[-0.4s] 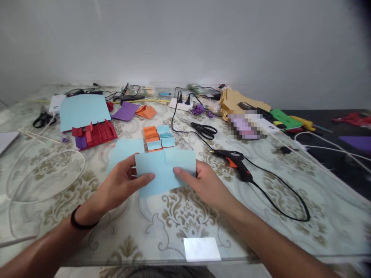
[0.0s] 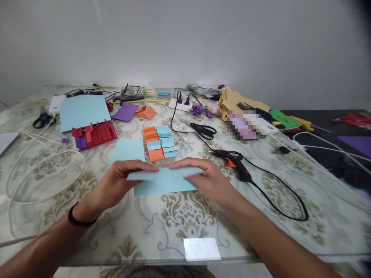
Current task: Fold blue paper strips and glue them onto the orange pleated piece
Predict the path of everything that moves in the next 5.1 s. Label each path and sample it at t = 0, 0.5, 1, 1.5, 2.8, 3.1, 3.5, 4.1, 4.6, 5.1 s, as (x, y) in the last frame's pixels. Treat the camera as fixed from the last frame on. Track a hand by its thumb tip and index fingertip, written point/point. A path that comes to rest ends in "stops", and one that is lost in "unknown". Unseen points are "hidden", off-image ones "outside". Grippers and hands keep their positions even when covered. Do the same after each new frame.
light blue paper sheet: (165, 179) (162, 182) (162, 195) (152, 183) (168, 177) (167, 181) (164, 178) (163, 177) (162, 181) (164, 181)
left hand: (150, 176)/(155, 174) (153, 176)/(156, 181) (159, 188)/(161, 190) (146, 175)/(145, 179) (158, 186)/(156, 154) (159, 189)/(155, 160) (160, 188)/(150, 165) (157, 185)/(152, 164) (151, 171)/(147, 175) (150, 172)/(154, 169)
right hand: (179, 174)/(170, 170) (172, 169)/(170, 167) (166, 189)/(165, 191) (182, 181)/(182, 181) (174, 169)/(174, 168) (173, 172)/(172, 172) (169, 188)/(164, 170) (169, 184)/(164, 168) (171, 177)/(165, 166) (174, 172)/(171, 167)

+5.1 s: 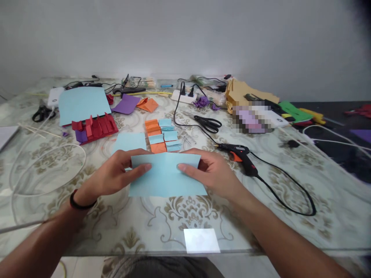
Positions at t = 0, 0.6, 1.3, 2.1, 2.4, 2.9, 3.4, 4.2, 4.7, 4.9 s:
light blue paper sheet: (166, 175) (168, 179) (165, 179) (161, 190) (155, 186) (157, 201) (156, 206) (159, 210) (157, 200) (157, 190)
left hand: (152, 166)/(156, 163) (148, 167)/(161, 164) (156, 171)/(160, 164) (158, 177)/(160, 170) (158, 168)/(152, 160) (163, 177)/(158, 181) (164, 182)/(160, 185) (164, 180)/(164, 185) (160, 171)/(159, 178) (158, 165)/(154, 172)
right hand: (178, 166)/(174, 160) (180, 166)/(169, 161) (174, 172)/(166, 165) (167, 180)/(166, 180) (162, 189)/(168, 186) (162, 182)/(172, 188) (161, 183)/(174, 188) (161, 180)/(175, 183) (159, 184)/(168, 185) (158, 182)/(172, 187)

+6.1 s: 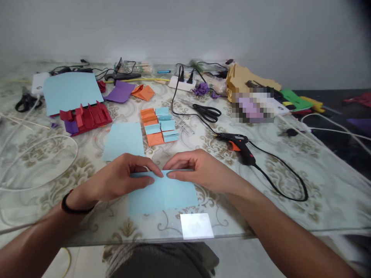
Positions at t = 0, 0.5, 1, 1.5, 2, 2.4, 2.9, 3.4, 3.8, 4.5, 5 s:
light blue paper sheet: (163, 192) (161, 189) (157, 182) (155, 177) (156, 178) (154, 182) (156, 185) (157, 189) (159, 189) (160, 190) (150, 178)
left hand: (155, 180)/(160, 179) (158, 176)/(161, 176) (158, 171)/(149, 179) (156, 166)/(150, 172) (156, 169)/(150, 175) (156, 172)/(151, 178) (157, 175)/(154, 180) (159, 176)/(157, 181) (159, 170)/(154, 183) (159, 172)/(155, 184) (148, 162)/(133, 176)
right hand: (166, 177)/(164, 173) (165, 174)/(162, 169) (166, 169)/(163, 164) (173, 159)/(169, 156) (171, 159)/(169, 158) (168, 165)/(164, 161) (163, 172)/(162, 171) (158, 175)/(162, 177) (159, 174)/(164, 177) (163, 172)/(164, 173) (186, 161)/(189, 160)

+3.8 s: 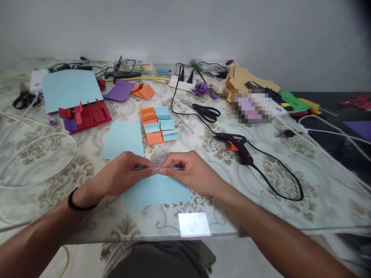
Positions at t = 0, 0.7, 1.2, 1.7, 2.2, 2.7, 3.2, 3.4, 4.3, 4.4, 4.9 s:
light blue paper sheet: (158, 188) (159, 189) (149, 176) (158, 184) (173, 169) (165, 179) (161, 187) (155, 166) (161, 177) (162, 176) (160, 164)
left hand: (158, 168)/(153, 182) (158, 170)/(154, 183) (147, 160)/(132, 175) (156, 169)/(157, 172) (141, 154)/(139, 157) (154, 166)/(147, 176) (155, 173)/(156, 170) (150, 158)/(151, 152) (151, 174)/(162, 175) (153, 175)/(162, 174) (159, 171)/(156, 174)
right hand: (158, 172)/(163, 175) (162, 170)/(163, 171) (185, 160)/(188, 159) (162, 169)/(163, 172) (178, 152)/(180, 156) (169, 161)/(171, 164) (166, 164)/(162, 164) (186, 145)/(171, 139) (176, 196)/(167, 184) (176, 194)/(170, 187) (163, 166)/(170, 162)

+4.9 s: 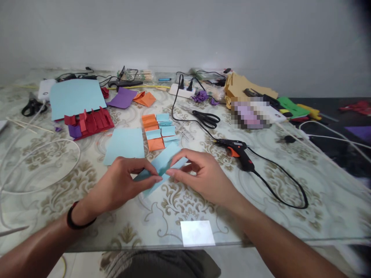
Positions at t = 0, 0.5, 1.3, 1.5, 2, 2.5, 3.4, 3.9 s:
light blue paper sheet: (161, 170) (163, 174) (160, 196) (162, 182) (159, 178) (158, 188) (159, 206) (157, 193)
left hand: (160, 177)/(157, 180) (164, 178)/(144, 177) (157, 170)/(157, 163) (152, 159)/(148, 159) (156, 162)/(150, 175) (158, 174)/(154, 181) (158, 175)/(153, 189) (155, 170)/(151, 180)
right hand: (165, 172)/(171, 168) (163, 166)/(173, 153) (153, 179)/(172, 183) (154, 177)/(162, 180) (154, 175)/(163, 179) (154, 171)/(163, 172) (156, 173)/(168, 177) (154, 173)/(162, 177)

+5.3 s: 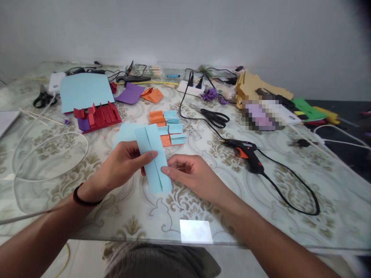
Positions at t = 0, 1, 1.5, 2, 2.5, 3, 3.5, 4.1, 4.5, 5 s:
light blue paper sheet: (154, 159) (152, 154) (155, 159) (160, 168) (161, 173) (162, 184) (167, 191) (166, 167) (163, 164) (161, 165)
left hand: (158, 154)/(150, 167) (159, 156)/(151, 166) (160, 158)/(151, 168) (165, 167)/(161, 176) (166, 164)/(163, 175) (165, 162)/(157, 171) (167, 169)/(158, 178) (159, 154)/(154, 163) (160, 157)/(153, 165) (158, 159)/(149, 166)
right hand: (159, 172)/(165, 175) (157, 177)/(167, 177) (159, 174)/(166, 176) (162, 168)/(173, 173) (163, 166)/(174, 174) (162, 167)/(175, 173) (165, 160)/(169, 164) (166, 159)/(169, 165) (166, 159)/(167, 166) (166, 160)/(166, 169)

